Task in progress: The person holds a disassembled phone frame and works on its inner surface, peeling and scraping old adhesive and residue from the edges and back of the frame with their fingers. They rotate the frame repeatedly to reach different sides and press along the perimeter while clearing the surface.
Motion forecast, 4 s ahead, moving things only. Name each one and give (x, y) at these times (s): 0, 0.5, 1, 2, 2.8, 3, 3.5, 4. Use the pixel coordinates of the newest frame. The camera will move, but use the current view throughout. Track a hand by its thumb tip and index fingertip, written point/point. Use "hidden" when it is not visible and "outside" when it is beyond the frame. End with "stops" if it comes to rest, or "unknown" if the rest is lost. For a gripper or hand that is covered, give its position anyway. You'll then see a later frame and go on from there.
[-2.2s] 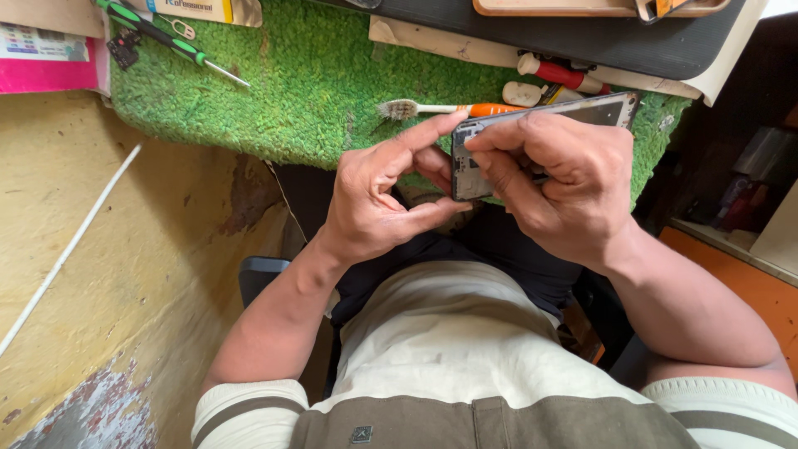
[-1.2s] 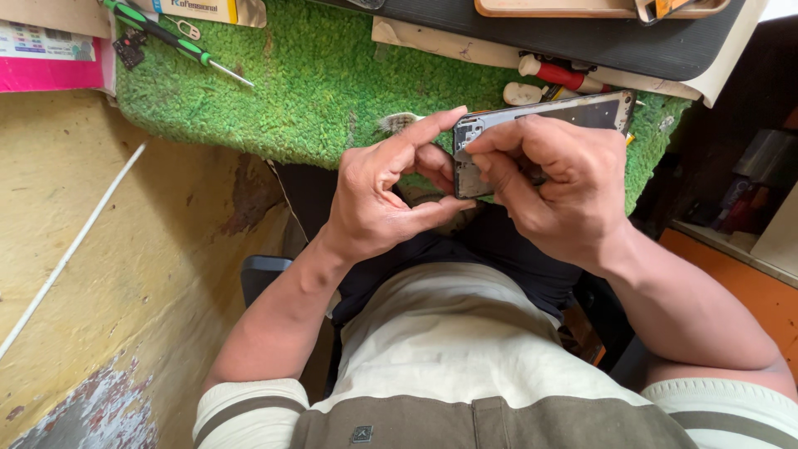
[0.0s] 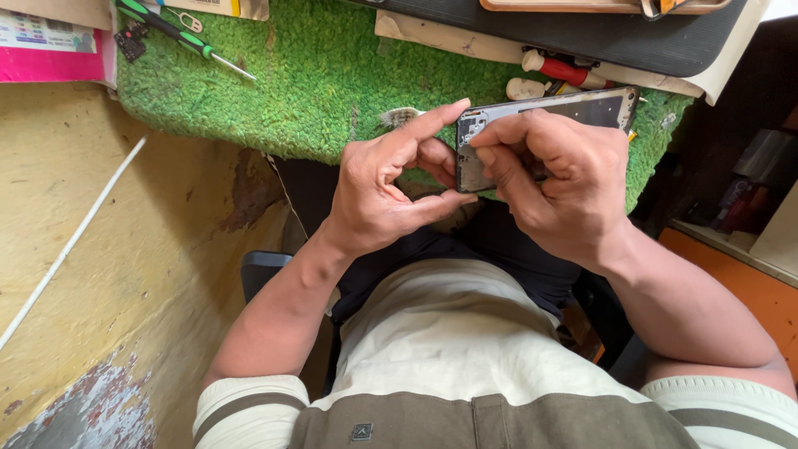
small thin metal blade: hidden hidden hidden (473, 128) (479, 119) (483, 119) (483, 126) (464, 147)
left hand: (466, 198)/(461, 99) (462, 198)/(460, 100) (466, 168)/(456, 89) (450, 137)/(435, 142) (429, 134)/(438, 144) (408, 127)/(428, 151) (465, 189)/(444, 65) (459, 188)/(456, 89)
right hand: (485, 145)/(486, 142) (483, 164)/(481, 158) (501, 127)/(499, 128) (489, 126)/(495, 122) (493, 119)/(502, 111) (498, 117)/(498, 106) (502, 132)/(501, 103) (482, 150)/(480, 143)

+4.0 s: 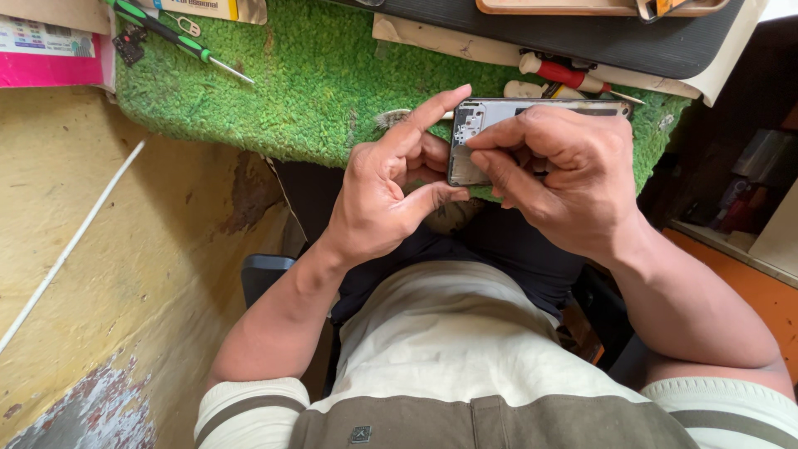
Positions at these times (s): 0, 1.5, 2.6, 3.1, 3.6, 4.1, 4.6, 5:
small thin metal blade: (463, 151) (459, 154) (458, 157) (458, 156) (457, 164) (455, 171) (455, 165) (473, 142)
right hand: (480, 154)/(479, 147) (476, 151)/(477, 149) (474, 155)/(475, 153) (475, 154)/(476, 152) (473, 170)/(465, 164) (476, 166)/(470, 160) (474, 160)/(470, 157) (472, 178)/(465, 172)

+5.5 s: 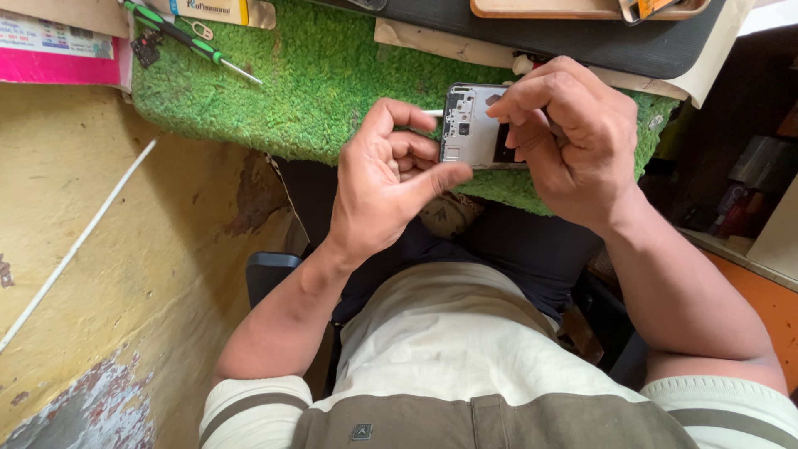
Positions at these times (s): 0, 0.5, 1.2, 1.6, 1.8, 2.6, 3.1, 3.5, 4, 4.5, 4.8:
disassembled phone frame: (532, 127) (525, 125) (527, 125) (525, 129) (523, 128) (530, 122) (531, 122) (532, 123) (535, 117) (545, 135) (550, 160)
small thin metal blade: (494, 101) (485, 116) (480, 118) (483, 109) (484, 105) (490, 97) (488, 99) (487, 99) (478, 109) (489, 114) hidden
left hand: (466, 168)/(436, 121) (426, 132)/(432, 141) (440, 138)/(427, 144) (431, 134)/(415, 140) (419, 137)/(409, 150) (420, 135)/(407, 137) (443, 144)/(426, 148) (432, 141)/(417, 149) (452, 178)/(418, 125) (467, 192)/(467, 74) (473, 206)/(485, 88)
right hand: (527, 103)/(501, 106) (509, 118)/(493, 119) (507, 127)/(485, 123) (510, 119)/(491, 120) (509, 117)/(493, 117) (513, 106)/(497, 108) (513, 108)/(495, 111) (515, 111)/(496, 108) (489, 109)/(501, 95) (503, 121)/(505, 103) (509, 138)/(493, 129)

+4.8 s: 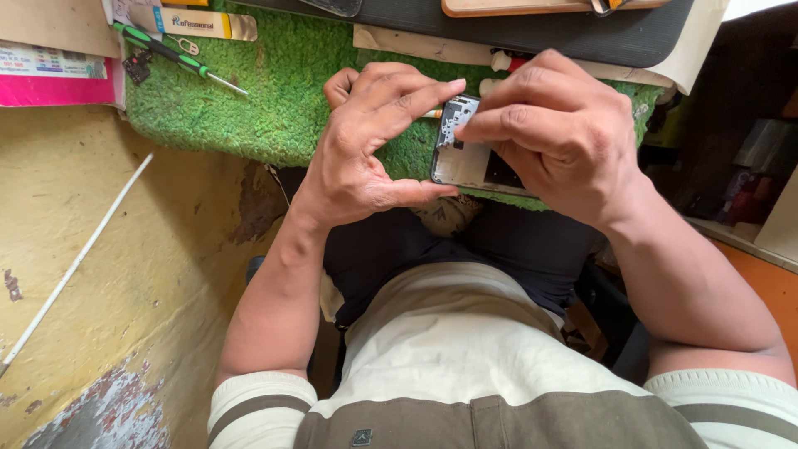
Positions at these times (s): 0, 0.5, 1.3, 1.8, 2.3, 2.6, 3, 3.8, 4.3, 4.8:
disassembled phone frame: (525, 153) (524, 163) (521, 156) (514, 135) (507, 133) (507, 131) (508, 131) (506, 131) (506, 131) (507, 120)
small thin metal blade: hidden hidden hidden (454, 143) (435, 165) (436, 150) (439, 142) (436, 143) (432, 145) hidden
left hand: (454, 203)/(456, 86) (453, 205)/(460, 101) (450, 204)/(456, 102) (446, 191)/(438, 83) (446, 185)/(439, 85) (446, 186)/(437, 83) (448, 187)/(438, 83) (446, 188)/(437, 85) (445, 188)/(435, 85) (439, 177)/(435, 60)
right hand: (484, 133)/(465, 125) (470, 159)/(448, 154) (463, 158)/(443, 152) (476, 149)/(477, 139) (455, 163)/(450, 159) (454, 151)/(454, 146) (458, 141)/(461, 136) (454, 144)/(454, 137) (451, 144)/(449, 137) (485, 97)/(479, 97)

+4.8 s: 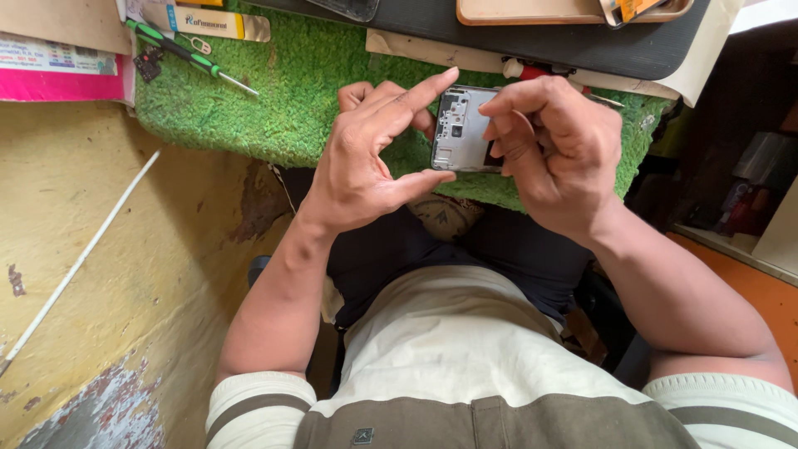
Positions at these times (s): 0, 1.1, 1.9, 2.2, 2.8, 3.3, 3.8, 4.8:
disassembled phone frame: (521, 132) (513, 140) (508, 146) (503, 149) stops
small thin metal blade: hidden (450, 145) (448, 150) (440, 152) (434, 153) (434, 151) (437, 149) (432, 155)
left hand: (451, 186)/(452, 71) (439, 181)/(447, 77) (436, 182)/(449, 75) (427, 180)/(451, 80) stops
right hand: (500, 109)/(494, 109) (466, 142)/(466, 132) (462, 150)/(467, 138) (456, 153)/(460, 149) (451, 153)/(457, 149) (451, 150)/(455, 146) (452, 147)/(455, 146) (449, 153)/(448, 146)

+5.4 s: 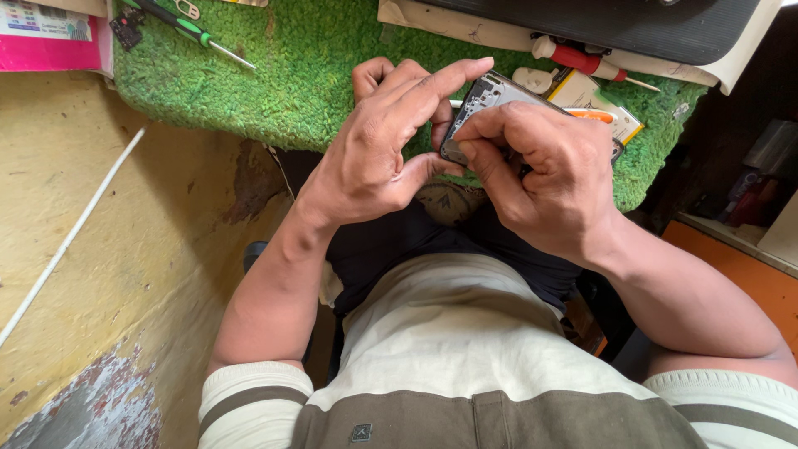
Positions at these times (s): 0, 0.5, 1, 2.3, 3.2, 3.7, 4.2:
disassembled phone frame: (526, 146) (524, 148) (526, 155) (508, 148) stops
right hand: (470, 143)/(472, 139) (468, 142)/(470, 138) (478, 154)/(458, 146) (466, 152)/(446, 143) (456, 154)/(449, 141) (463, 132)/(465, 128) (463, 131)/(462, 126)

